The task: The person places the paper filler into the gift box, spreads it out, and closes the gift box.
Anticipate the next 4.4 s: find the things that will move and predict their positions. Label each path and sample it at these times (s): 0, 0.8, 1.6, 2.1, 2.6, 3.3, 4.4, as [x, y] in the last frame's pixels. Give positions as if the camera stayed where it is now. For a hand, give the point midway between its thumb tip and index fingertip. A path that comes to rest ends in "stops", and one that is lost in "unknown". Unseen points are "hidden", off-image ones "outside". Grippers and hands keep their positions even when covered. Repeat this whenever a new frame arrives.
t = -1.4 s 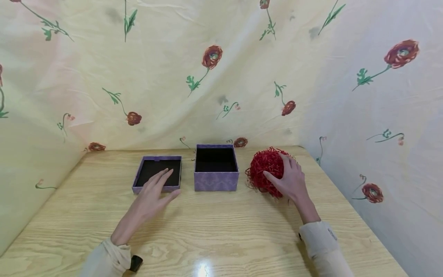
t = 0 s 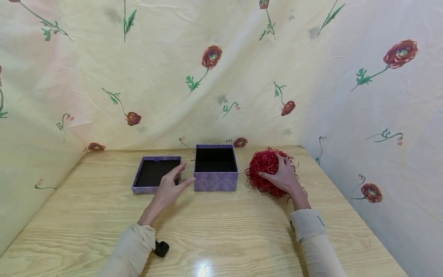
red shredded paper filler: [269, 172] [270, 172] [270, 172] [270, 171] [268, 171] [270, 168] [265, 147]
left hand: [197, 170] [203, 167] [206, 165] unknown
right hand: [276, 162] [277, 163] [277, 164] [280, 165] [280, 164] [284, 161] [279, 141]

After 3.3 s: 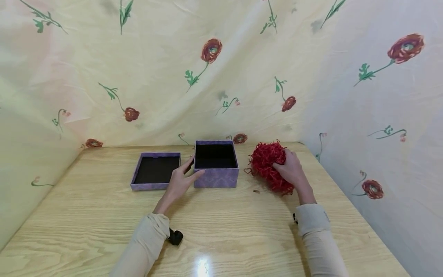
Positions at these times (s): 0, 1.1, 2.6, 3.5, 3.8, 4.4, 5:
red shredded paper filler: [271, 165] [266, 145] [228, 142] [220, 147] [218, 149] [217, 151] [215, 151]
right hand: [285, 158] [280, 138] [241, 135] [230, 140] [227, 141] [222, 143] [217, 149]

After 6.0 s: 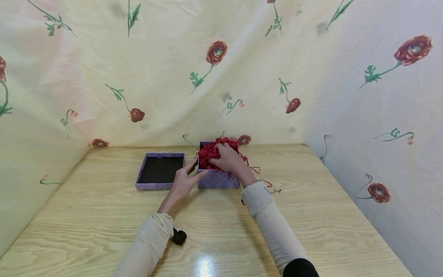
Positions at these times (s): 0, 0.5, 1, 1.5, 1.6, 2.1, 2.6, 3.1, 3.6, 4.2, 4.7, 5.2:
right hand: [219, 154] [226, 155] [227, 164] [219, 166] [218, 165] [218, 164] [229, 149] [226, 148] [224, 151] stops

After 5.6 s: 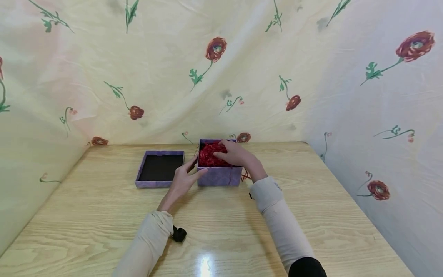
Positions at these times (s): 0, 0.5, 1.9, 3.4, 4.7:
right hand: [224, 148] [228, 154] [216, 153] [241, 162] [234, 150]

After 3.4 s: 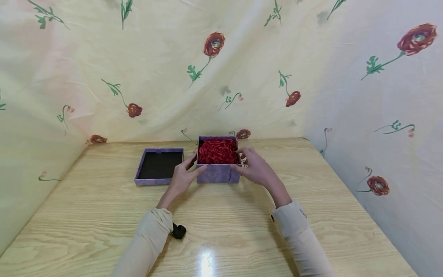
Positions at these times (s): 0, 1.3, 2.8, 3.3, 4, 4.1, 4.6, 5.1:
right hand: [241, 159] [234, 147] [271, 177] [269, 169] [264, 166] [264, 167] [269, 164] [262, 141]

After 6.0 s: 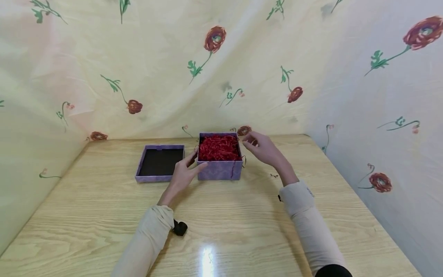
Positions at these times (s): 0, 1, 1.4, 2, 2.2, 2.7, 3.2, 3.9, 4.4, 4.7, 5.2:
right hand: [250, 143] [281, 175] [282, 177] [279, 172] [272, 164] [243, 149] [247, 157] [244, 165] [247, 164] [245, 154] [231, 146]

